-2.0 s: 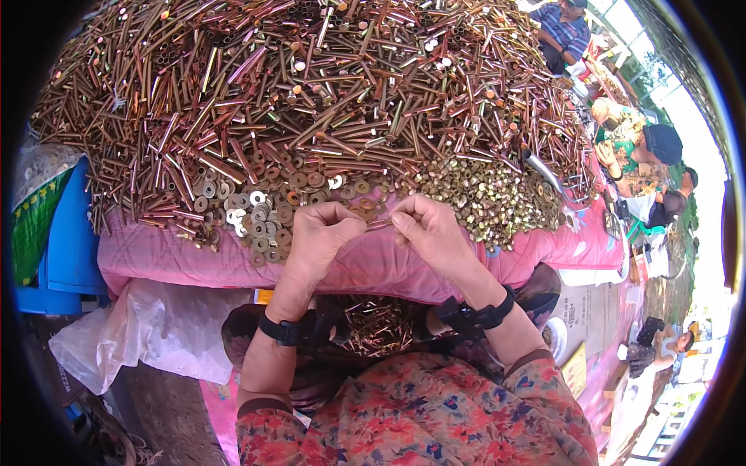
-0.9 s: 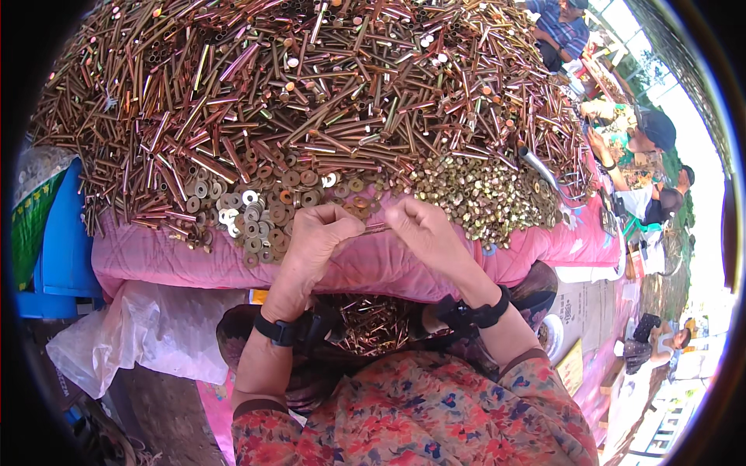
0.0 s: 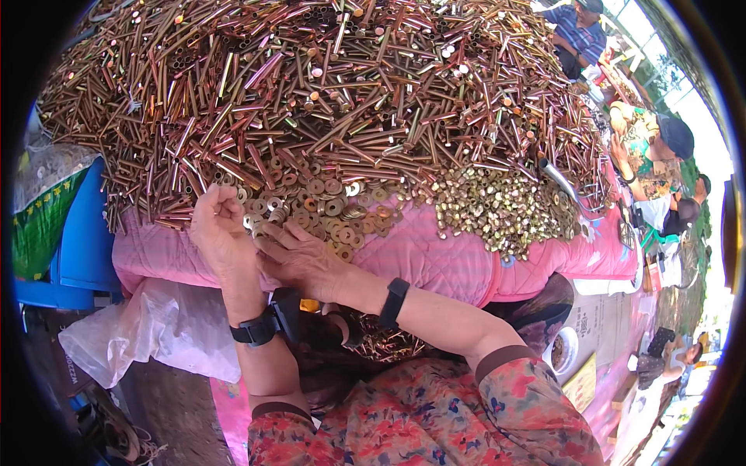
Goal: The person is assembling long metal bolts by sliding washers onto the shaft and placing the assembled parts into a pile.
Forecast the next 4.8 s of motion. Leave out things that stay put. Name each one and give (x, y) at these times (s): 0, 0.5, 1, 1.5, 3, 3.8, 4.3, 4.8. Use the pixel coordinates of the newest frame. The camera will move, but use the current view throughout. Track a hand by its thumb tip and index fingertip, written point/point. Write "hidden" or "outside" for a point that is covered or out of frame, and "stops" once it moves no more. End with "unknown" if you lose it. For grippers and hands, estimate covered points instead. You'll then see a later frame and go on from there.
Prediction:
long metal bolt: hidden hidden hidden hidden (376, 205) (405, 226) (394, 216) (370, 209)
left hand: (211, 189)/(220, 190) (266, 182)/(272, 188) (322, 166)/(326, 167) (360, 182)/(366, 184) (367, 204)/(368, 212) (393, 224)/(390, 234) (383, 217)/(383, 219) (361, 205)/(362, 212)
right hand: (281, 276)/(268, 259) (338, 237)/(336, 223) (370, 173)/(371, 165) (373, 211)/(376, 205) (424, 242)/(427, 233) (421, 226)/(420, 220) (447, 243)/(449, 234) (433, 220)/(437, 219)

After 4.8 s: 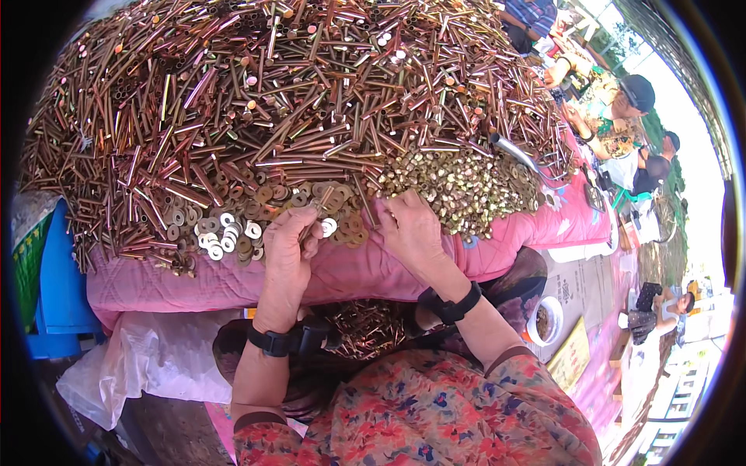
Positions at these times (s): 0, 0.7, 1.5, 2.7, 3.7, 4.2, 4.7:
long metal bolt: (317, 211) (283, 203) (284, 203) (327, 226) (338, 225) (335, 237) (348, 242)
copper-colored metal sleeve: hidden hidden hidden (331, 221) (338, 225) (331, 240) (346, 243)
left hand: (308, 208)/(310, 215) (273, 202)/(279, 208) (275, 205)/(280, 208) (323, 208)/(332, 212) (328, 223)/(329, 223) (328, 230)/(328, 230) (334, 239)/(332, 238)
right hand: (386, 212)/(390, 210) (367, 188)/(371, 185) (387, 129)/(388, 125) (346, 206)/(343, 200) (379, 220)/(370, 207) (367, 229)/(363, 205) (368, 229)/(365, 224)

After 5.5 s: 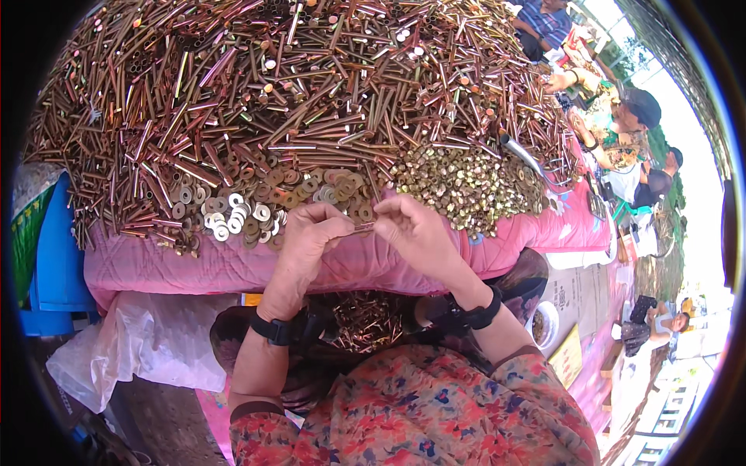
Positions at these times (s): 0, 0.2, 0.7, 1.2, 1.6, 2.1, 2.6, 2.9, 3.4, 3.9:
long metal bolt: (372, 185) (372, 185) (375, 177) (357, 163) (314, 191) (369, 213) (360, 205) (339, 198) (328, 193) (322, 190)
left hand: (350, 222)/(346, 223) (351, 226)/(350, 226) (392, 204)/(381, 195) (345, 183)/(353, 168) (304, 189)/(324, 189) (363, 216)/(363, 228) (351, 207)/(349, 220) (331, 198)/(340, 207) (320, 193)/(330, 202) (314, 192)/(320, 201)
right hand: (380, 219)/(386, 223) (381, 225)/(389, 226) (417, 208)/(417, 224) (398, 211)/(403, 208) (367, 214)/(371, 208) (384, 200)/(382, 199) (372, 207)/(374, 198) (391, 145)/(394, 140) (397, 154)/(398, 144) (404, 154)/(408, 150)

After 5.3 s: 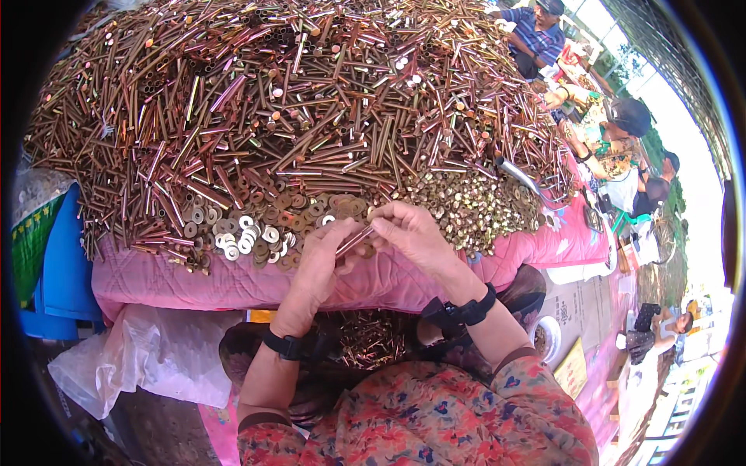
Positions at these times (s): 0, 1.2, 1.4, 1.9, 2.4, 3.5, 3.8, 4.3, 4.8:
long metal bolt: hidden hidden hidden hidden hidden hidden hidden (332, 185) (334, 218)
copper-colored metal sleeve: (354, 240) (342, 239) (354, 245) (340, 250) (361, 249) hidden hidden hidden hidden
left hand: (348, 225)/(356, 224) (338, 234)/(339, 236) (340, 241)/(341, 245) (339, 244)/(339, 247) (347, 248)/(348, 250) (302, 199)/(305, 197) (316, 193)/(317, 187) (338, 196)/(338, 183) (326, 218)/(330, 223)
right hand: (375, 220)/(371, 222) (377, 233)/(373, 220) (378, 240)/(375, 230) (375, 241)/(376, 237) (379, 236)/(383, 242) (365, 195)/(371, 193) (351, 181)/(353, 167) (361, 183)/(360, 182) (358, 202)/(353, 198)

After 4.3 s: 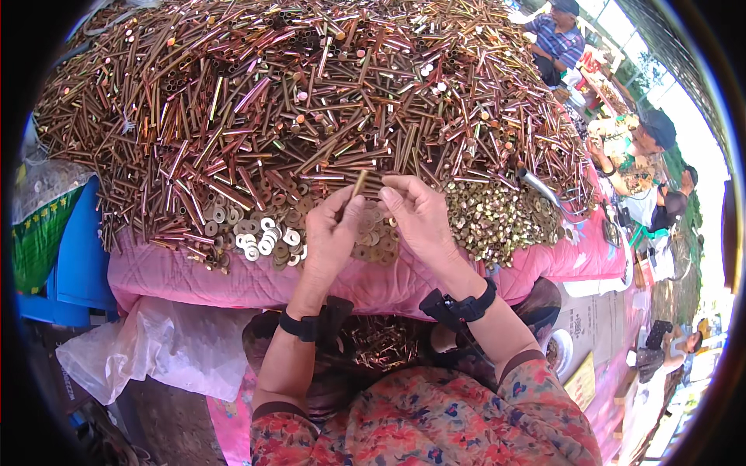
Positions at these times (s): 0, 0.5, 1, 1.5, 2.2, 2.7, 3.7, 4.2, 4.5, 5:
long metal bolt: (356, 191) (356, 224) (349, 233) (299, 214) (309, 216) (340, 229) (367, 235) (370, 245) (368, 250) (374, 246)
copper-colored metal sleeve: hidden hidden hidden hidden (352, 162) (370, 209) (367, 235) (365, 247) (365, 251) (371, 247)
left hand: (362, 202)/(362, 190) (348, 224)/(352, 229) (349, 224)/(351, 227) (297, 212)/(294, 210) (303, 213)/(303, 213) (340, 226)/(342, 223) (363, 232)/(362, 230) (366, 239)/(367, 239) (363, 243)/(365, 244) (356, 247)/(357, 244)
right hand: (385, 191)/(384, 190) (381, 209)/(377, 205) (361, 231)/(357, 211) (324, 197)/(326, 179) (349, 155)/(360, 147) (389, 191)/(394, 177) (439, 246)/(441, 244) (405, 238)/(399, 221) (396, 246)/(393, 226) (394, 237)/(388, 237)

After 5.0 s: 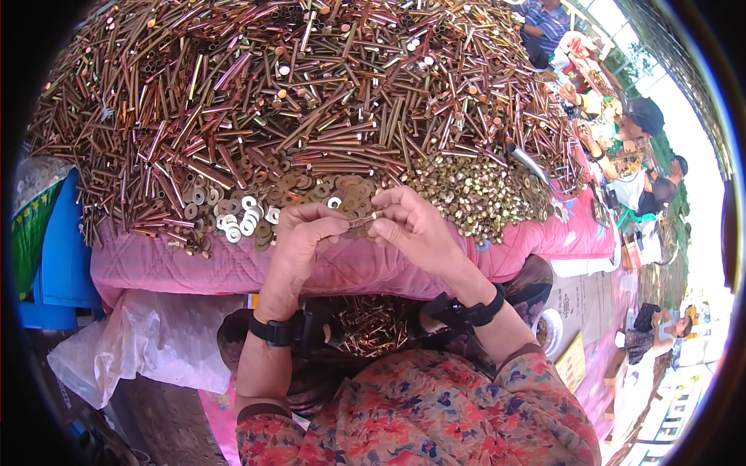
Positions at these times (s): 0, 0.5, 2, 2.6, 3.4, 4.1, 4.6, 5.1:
long metal bolt: hidden hidden (332, 189) (360, 206) (306, 191) (302, 192) (320, 192) (312, 190)
left hand: (342, 223)/(343, 220) (349, 228)/(350, 224) (326, 187)/(334, 189) (350, 206)/(354, 219) (297, 191)/(308, 200) (294, 189)/(303, 198) (311, 190)/(319, 200) (304, 191)/(312, 200)
right hand: (381, 211)/(374, 212) (380, 214)/(379, 233) (366, 193)/(369, 185) (379, 202)/(384, 199) (339, 169)/(336, 158) (400, 160)/(405, 156) (408, 184)/(412, 179) (375, 153)/(377, 150)

